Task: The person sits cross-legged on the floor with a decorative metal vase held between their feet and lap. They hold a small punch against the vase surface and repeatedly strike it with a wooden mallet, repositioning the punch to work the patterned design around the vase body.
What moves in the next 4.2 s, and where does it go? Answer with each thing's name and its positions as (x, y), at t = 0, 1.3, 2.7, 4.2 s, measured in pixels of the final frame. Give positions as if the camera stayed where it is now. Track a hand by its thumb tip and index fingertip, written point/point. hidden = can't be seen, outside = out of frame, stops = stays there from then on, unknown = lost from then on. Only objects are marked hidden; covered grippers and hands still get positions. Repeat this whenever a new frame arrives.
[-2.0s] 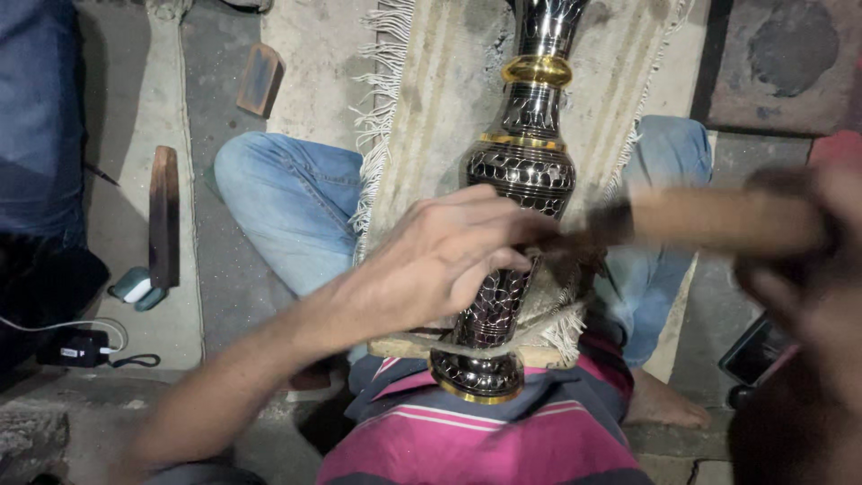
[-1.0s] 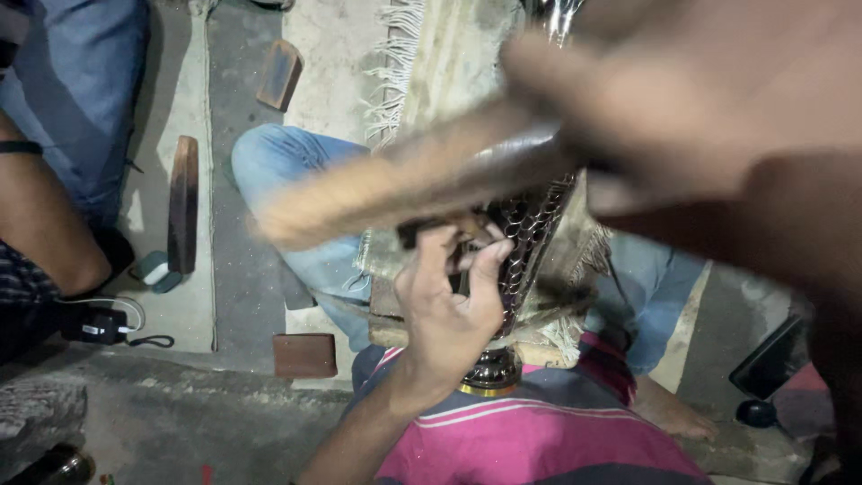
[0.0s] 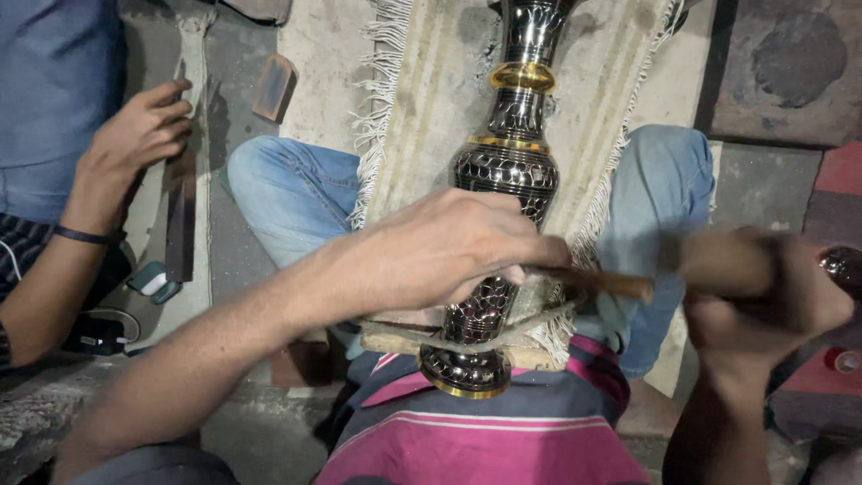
wooden mallet stick: (727, 264) (481, 140) (765, 137) (428, 175)
small punch with orange handle: (590, 280) (420, 234) (556, 240) (441, 238)
left hand: (503, 259)/(566, 254) (472, 254)/(445, 240) (507, 271)/(529, 231) (470, 255)/(451, 247)
right hand: (688, 251)/(744, 245) (602, 180)/(613, 103) (665, 185)/(692, 152) (555, 157)/(518, 96)

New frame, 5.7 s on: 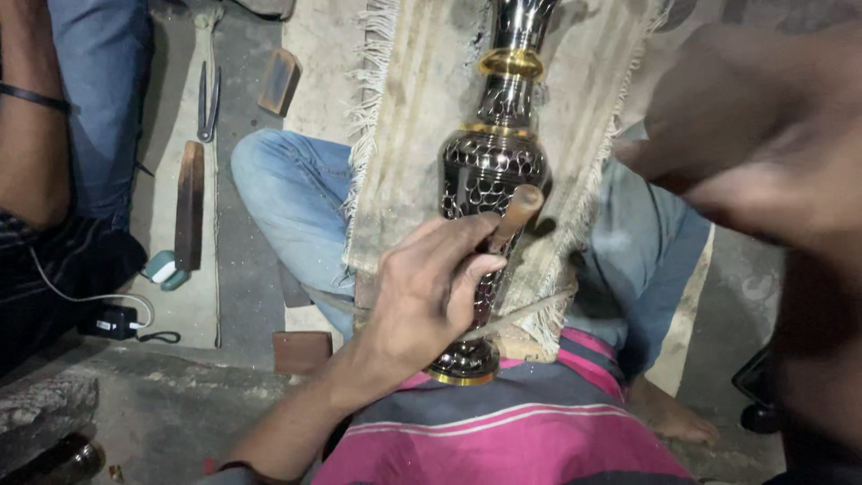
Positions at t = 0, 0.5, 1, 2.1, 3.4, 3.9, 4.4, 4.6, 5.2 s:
wooden mallet stick: (721, 108) (673, 264) (679, 181) (782, 137) (503, 174) (619, 103) (623, 99) (614, 108) (696, 82)
small punch with orange handle: (512, 222) (576, 267) (461, 213) (533, 227) (444, 249) (335, 82) (406, 17) (423, 22) (429, 189)
left hand: (491, 260)/(488, 226) (496, 278)/(552, 256) (475, 253)/(463, 208) (490, 266)/(497, 227) (462, 264)/(445, 248) (408, 129)/(373, 103) (437, 42)/(414, 9) (446, 54)/(425, 14) (473, 231)/(452, 189)
right hand: (666, 201)/(645, 131) (667, 225)/(708, 221) (633, 222)/(662, 191) (676, 199)/(675, 125) (625, 180)/(590, 96) (546, 179)/(592, 140) (549, 193)/(578, 149) (554, 196)/(574, 155) (580, 165)/(642, 106)

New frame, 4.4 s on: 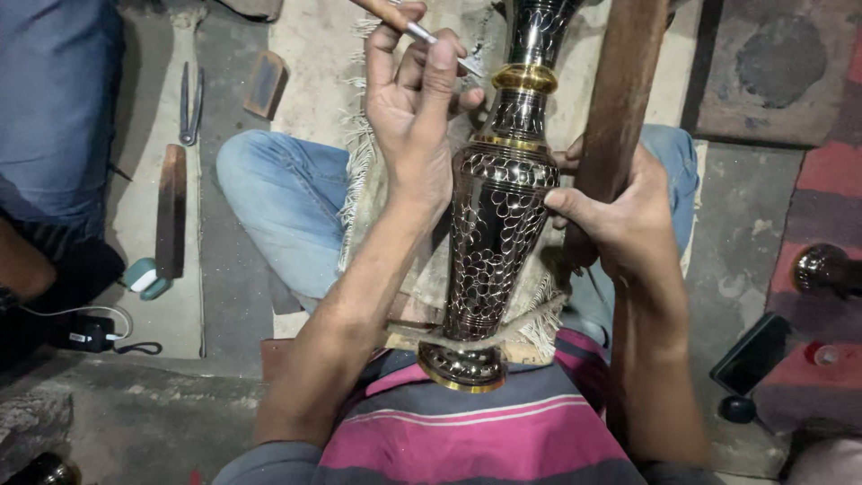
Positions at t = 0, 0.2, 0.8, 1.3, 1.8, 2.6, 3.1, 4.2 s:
wooden mallet stick: (620, 108) (609, 116) (692, 95) (402, 56) (481, 101) (413, 157) (296, 83) (788, 165)
small punch with orange handle: (411, 27) (430, 33) (432, 196) (446, 191) (448, 193) (432, 227) (417, 213) (539, 218)
left hand: (443, 53)/(418, 19) (455, 65)/(430, 24) (476, 237)/(455, 196) (478, 232)/(465, 197) (472, 234)/(464, 209) (472, 243)/(455, 228) (475, 237)/(445, 223) (505, 255)/(514, 217)
right hand: (549, 198)/(575, 156) (553, 201)/(570, 161) (581, 172)/(640, 116) (503, 131)/(443, 39) (538, 134)/(498, 56) (478, 158)/(412, 108) (423, 107)/(443, 110) (687, 216)/(726, 158)

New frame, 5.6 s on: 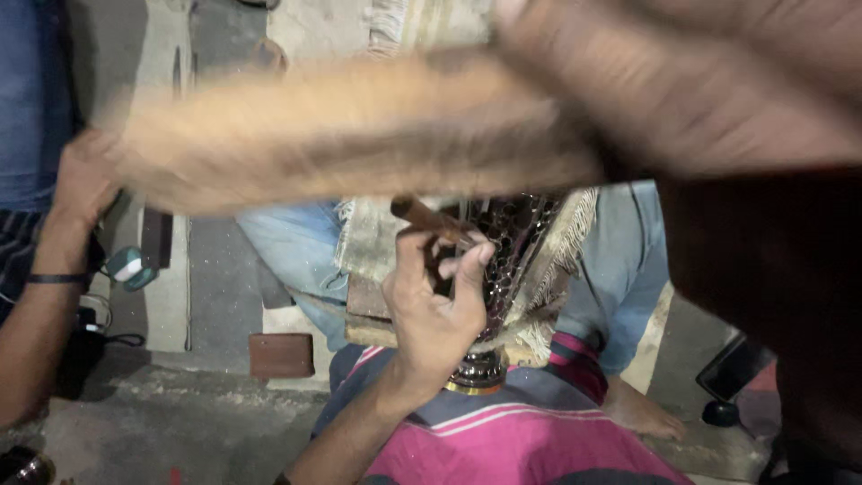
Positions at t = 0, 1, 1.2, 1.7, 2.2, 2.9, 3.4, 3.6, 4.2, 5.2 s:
wooden mallet stick: (404, 132) (459, 131) (352, 135) (611, 138) (823, 122) (665, 155) (461, 207) (407, 203) (483, 219) (597, 158)
small punch with orange handle: (436, 222) (438, 213) (434, 217) (506, 211) (497, 214) (470, 218) hidden hidden hidden (521, 220)
left hand: (479, 244)/(455, 231) (487, 236)/(457, 222) (485, 237)/(460, 224) (506, 236)/(491, 219) (499, 246)/(498, 212) (496, 242)/(484, 216) (477, 250)/(473, 235) (477, 251)/(467, 235) (475, 246)/(480, 229) (511, 238)/(512, 221)
right hand: (571, 140)/(507, 66) (605, 162)/(545, 104) (595, 147)/(523, 81) (691, 148)/(659, 44) (719, 222)/(731, 118) (738, 178)/(749, 94) (654, 173)/(598, 91) (620, 190)/(579, 95) (604, 260)/(536, 164) (711, 179)/(706, 94)

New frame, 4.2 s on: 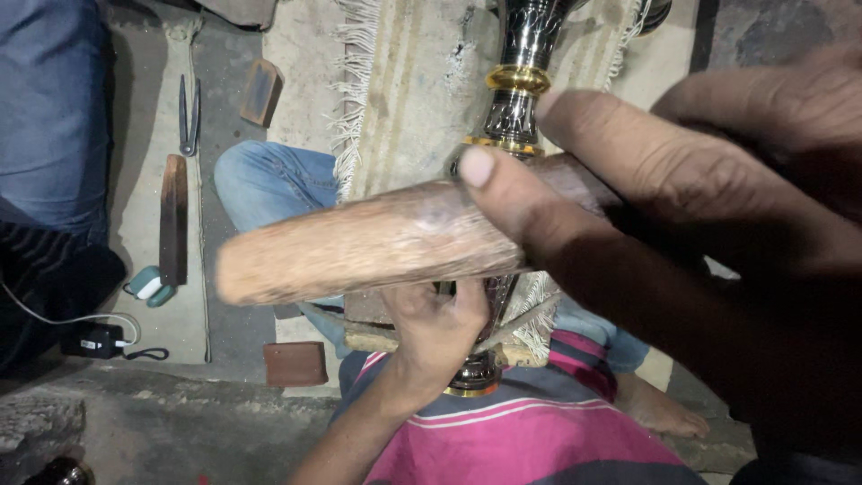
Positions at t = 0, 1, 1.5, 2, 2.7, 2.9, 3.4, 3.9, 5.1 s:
wooden mallet stick: (438, 232) (569, 162) (828, 218) (707, 191) (539, 118) (613, 64) (696, 179) (739, 287) (719, 281)
small punch with orange handle: hidden (505, 226) (587, 222) (506, 166) (478, 207) (500, 202) (590, 215) (598, 268) (602, 277)
left hand: (464, 254)/(466, 237) (497, 244)/(495, 227) (521, 251)/(553, 224) (505, 227)/(500, 184) (490, 227)/(475, 207) (499, 230)/(490, 208) (525, 237)/(556, 210) (512, 247)/(568, 241) (539, 252)/(593, 250)
right hand: (557, 263)/(478, 179) (682, 174)/(665, 93) (716, 227)/(774, 168) (571, 235)/(624, 185) (660, 155)/(648, 38) (704, 157)/(667, 45) (666, 211)/(712, 172) (635, 263)/(696, 251) (636, 261)/(695, 237)

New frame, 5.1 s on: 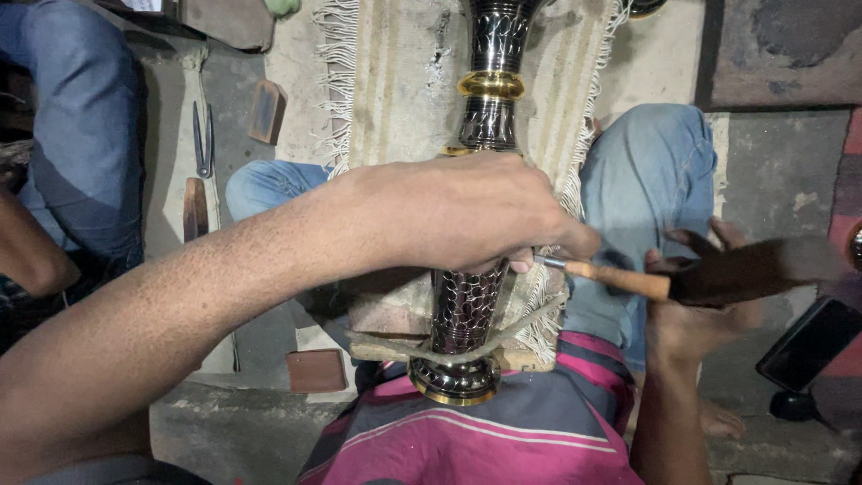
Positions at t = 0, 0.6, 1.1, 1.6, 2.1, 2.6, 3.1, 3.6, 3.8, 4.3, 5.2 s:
wooden mallet stick: (748, 272) (695, 295) (696, 176) (526, 124) (499, 132) (813, 120) (685, 253) (695, 260) (753, 301) (709, 241) (651, 134)
small punch with orange handle: (603, 275) (601, 283) (556, 192) (453, 212) (468, 217) (556, 214) (582, 248) (594, 257) (592, 269) (581, 238) (528, 194)
left hand: (534, 251)/(592, 247) (530, 235)/(569, 248) (504, 235)/(528, 197) (475, 233)/(454, 211) (476, 235)/(468, 206) (496, 247)/(527, 212) (512, 254)/(558, 230) (510, 222)/(575, 235) (517, 224)/(577, 239) (496, 223)/(560, 214) (481, 231)/(495, 195)
right hand: (652, 254)/(718, 224) (678, 248)/(731, 235) (691, 231)/(718, 207) (620, 176)/(626, 48) (605, 134)/(627, 12) (695, 167)/(721, 118) (646, 254)/(674, 214) (664, 240)/(734, 217) (672, 252)/(772, 232) (671, 240)/(710, 201) (683, 162)/(700, 100)

